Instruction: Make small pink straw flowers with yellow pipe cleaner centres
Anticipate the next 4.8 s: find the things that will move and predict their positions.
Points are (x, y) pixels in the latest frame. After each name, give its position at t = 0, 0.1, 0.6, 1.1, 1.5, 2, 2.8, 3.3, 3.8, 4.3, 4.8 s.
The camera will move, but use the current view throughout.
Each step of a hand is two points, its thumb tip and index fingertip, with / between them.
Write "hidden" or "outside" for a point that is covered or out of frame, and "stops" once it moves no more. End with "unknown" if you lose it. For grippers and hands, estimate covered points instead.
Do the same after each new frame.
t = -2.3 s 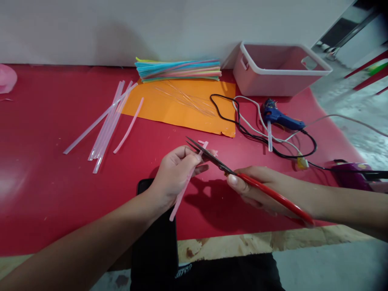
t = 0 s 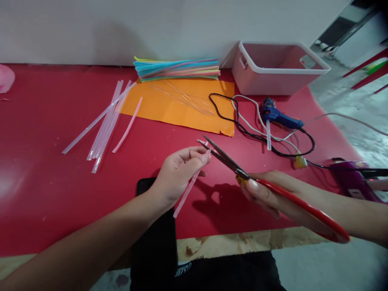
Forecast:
red and yellow handled scissors: hidden (255, 183) (251, 185) (254, 180) (253, 183) (255, 184) (248, 181) (250, 177) (253, 174) (256, 163) (257, 164)
pink plastic straw: (191, 184) (190, 185) (190, 189) (195, 177) (191, 181) (193, 182) (191, 189) (190, 189) (184, 180) (189, 179) (201, 200)
left hand: (208, 155)/(208, 159) (209, 157)/(209, 159) (208, 156)/(209, 161) (207, 157)/(212, 159) (208, 163)/(202, 170) (208, 164)/(202, 170) (209, 165)/(202, 172) (213, 166)/(203, 174) (204, 155)/(192, 167) (208, 154)/(199, 163) (225, 179)/(217, 185)

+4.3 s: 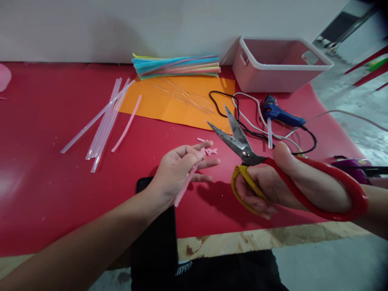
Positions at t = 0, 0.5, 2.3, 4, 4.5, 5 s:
red and yellow handled scissors: (258, 162) (258, 162) (247, 178) hidden hidden (249, 179)
pink plastic straw: (189, 178) (202, 199) (208, 158) (208, 158) (198, 149) (203, 150)
left hand: (208, 152)/(199, 162) (226, 178)/(218, 184) (209, 160)/(204, 165) (210, 161)/(204, 168) (202, 147)/(194, 157) (203, 150)/(203, 158)
right hand: (272, 143)/(250, 201) (228, 179)/(241, 191) (239, 182)/(256, 212) unknown

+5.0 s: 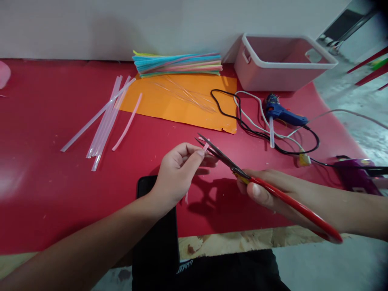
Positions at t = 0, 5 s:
red and yellow handled scissors: (251, 179) (243, 174)
left hand: (205, 149)/(205, 157) (205, 157)/(202, 165)
right hand: (241, 193)/(251, 201) (232, 185)/(248, 201)

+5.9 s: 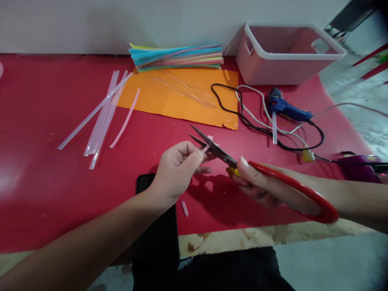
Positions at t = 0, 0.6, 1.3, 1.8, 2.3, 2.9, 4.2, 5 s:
red and yellow handled scissors: (244, 168) (249, 166) (244, 177) (240, 175) (267, 166) (261, 160) (251, 152) (251, 152)
pink plastic straw: (206, 149) (209, 152) (198, 137) (199, 138) (203, 142) hidden hidden hidden
left hand: (204, 152)/(198, 161) (211, 155)/(198, 164) (196, 141)/(189, 149) (196, 139)/(191, 149) (201, 146)/(196, 152) (182, 212)/(181, 215) (184, 136)/(186, 138) (183, 135)/(188, 137)

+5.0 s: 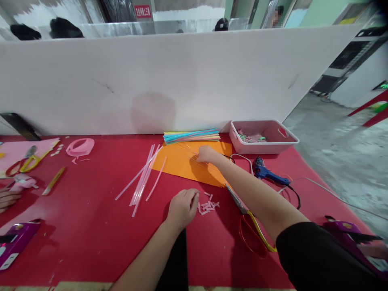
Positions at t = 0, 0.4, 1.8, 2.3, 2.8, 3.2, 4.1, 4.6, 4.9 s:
thin silver wire: hidden (201, 156) (191, 161) (188, 165) (193, 173) stops
right hand: (196, 159)/(198, 154) (201, 159)/(202, 154) (193, 164)/(192, 159) (201, 150)/(200, 145) (190, 154)/(190, 151) (188, 140)/(188, 135) (183, 133)/(183, 129) (180, 135)/(180, 132) (177, 138)/(177, 134)

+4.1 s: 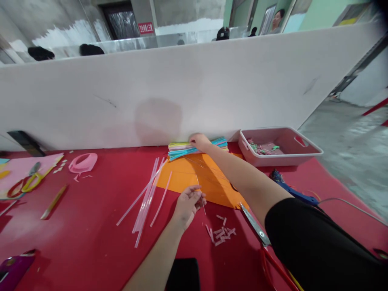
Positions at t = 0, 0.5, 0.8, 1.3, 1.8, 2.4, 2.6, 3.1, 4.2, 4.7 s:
thin silver wire: (201, 196) (202, 196) (202, 195) (202, 196) (195, 197) (229, 237) (237, 236) (242, 256) (251, 266) (249, 272)
yellow pipe cleaner: hidden hidden (192, 145) (192, 141) (193, 111) (297, 257) (317, 275) (305, 273) (307, 279) (301, 277)
left hand: (202, 191)/(199, 189) (202, 192)/(200, 189) (203, 193)/(199, 190) (203, 193)/(199, 191) (198, 188)/(193, 191) (236, 235)/(226, 233) (241, 240)/(235, 238) (241, 255)/(243, 256) (249, 268)/(250, 267) (248, 268)/(248, 277)
right hand: (189, 144)/(189, 140) (185, 147)/(185, 143) (182, 150)/(182, 145) (180, 142)/(180, 137) (180, 113)/(174, 113) (273, 251)/(261, 244) (262, 244)/(250, 239) (255, 261)/(247, 261) (261, 269)/(259, 271) (261, 276)/(256, 281)

